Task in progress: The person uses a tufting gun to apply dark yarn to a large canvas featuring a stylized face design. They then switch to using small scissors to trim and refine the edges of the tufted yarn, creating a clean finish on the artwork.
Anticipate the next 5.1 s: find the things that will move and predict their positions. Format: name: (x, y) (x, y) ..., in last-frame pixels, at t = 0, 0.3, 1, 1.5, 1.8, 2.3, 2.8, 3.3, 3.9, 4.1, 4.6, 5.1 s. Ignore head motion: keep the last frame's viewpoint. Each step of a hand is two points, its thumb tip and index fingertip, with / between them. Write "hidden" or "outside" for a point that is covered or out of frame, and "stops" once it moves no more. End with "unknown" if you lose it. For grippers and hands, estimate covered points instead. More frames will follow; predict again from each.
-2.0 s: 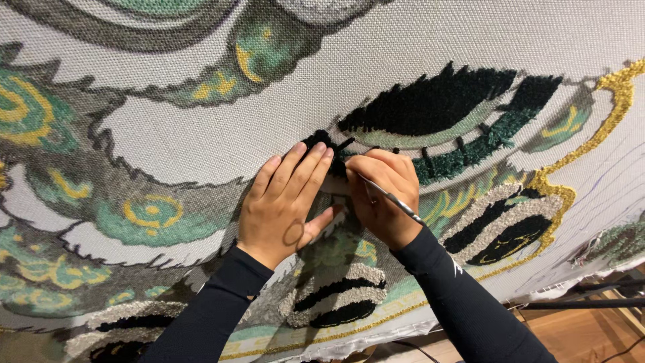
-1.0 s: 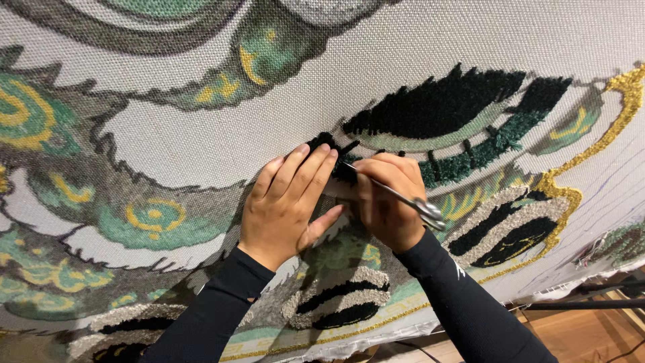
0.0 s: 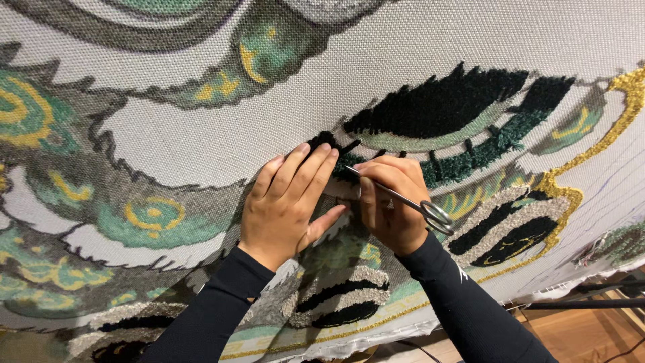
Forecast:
left hand: (344, 206)/(333, 151) (341, 207)/(333, 153) (343, 205)/(336, 152) (348, 197)/(339, 147) stops

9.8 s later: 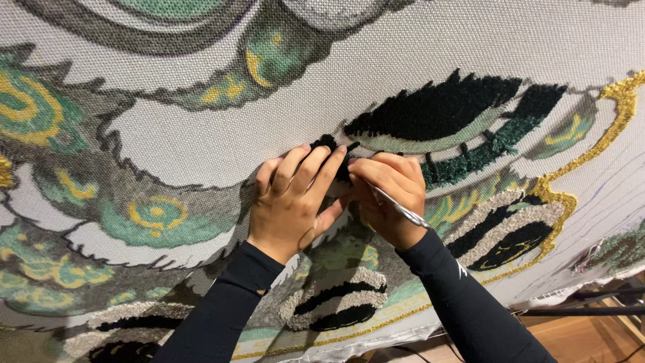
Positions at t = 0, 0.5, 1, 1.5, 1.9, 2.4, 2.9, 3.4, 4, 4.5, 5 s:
small metal scissors: (393, 203) (394, 201) (397, 201) (397, 200) (399, 201) (405, 202) (443, 193) (424, 194) (399, 209) (391, 201) (398, 204)
left hand: (343, 199)/(341, 151) (342, 199)/(341, 150) (342, 199)/(338, 148) (342, 198)/(338, 148) (344, 197)/(337, 148) (342, 199)/(335, 150) (345, 210)/(332, 163) (345, 224)/(348, 179) (345, 224)/(342, 181) (343, 226)/(339, 183) (345, 234)/(340, 185)
right hand: (354, 173)/(355, 169) (357, 171)/(357, 168) (359, 173)/(358, 171) (361, 175)/(359, 173) (361, 177)/(360, 173) (365, 178)/(365, 172) (407, 183)/(406, 169) (389, 190)/(387, 173) (367, 191)/(364, 183) (359, 179)/(357, 172) (368, 194)/(367, 182)

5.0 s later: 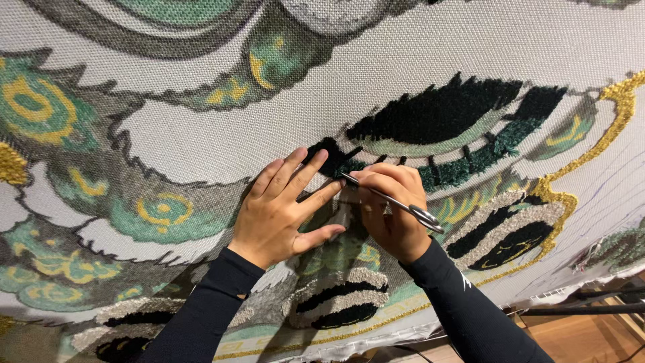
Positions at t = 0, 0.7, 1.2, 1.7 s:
small metal scissors: (393, 201) (410, 201) (400, 198) (393, 205)
left hand: (343, 230)/(339, 183) (343, 229)/(328, 174) (345, 231)/(339, 174) (347, 230)/(337, 171)
right hand: (365, 191)/(363, 179) (379, 185)/(378, 178) (368, 185)/(370, 176) (360, 180)/(359, 175)

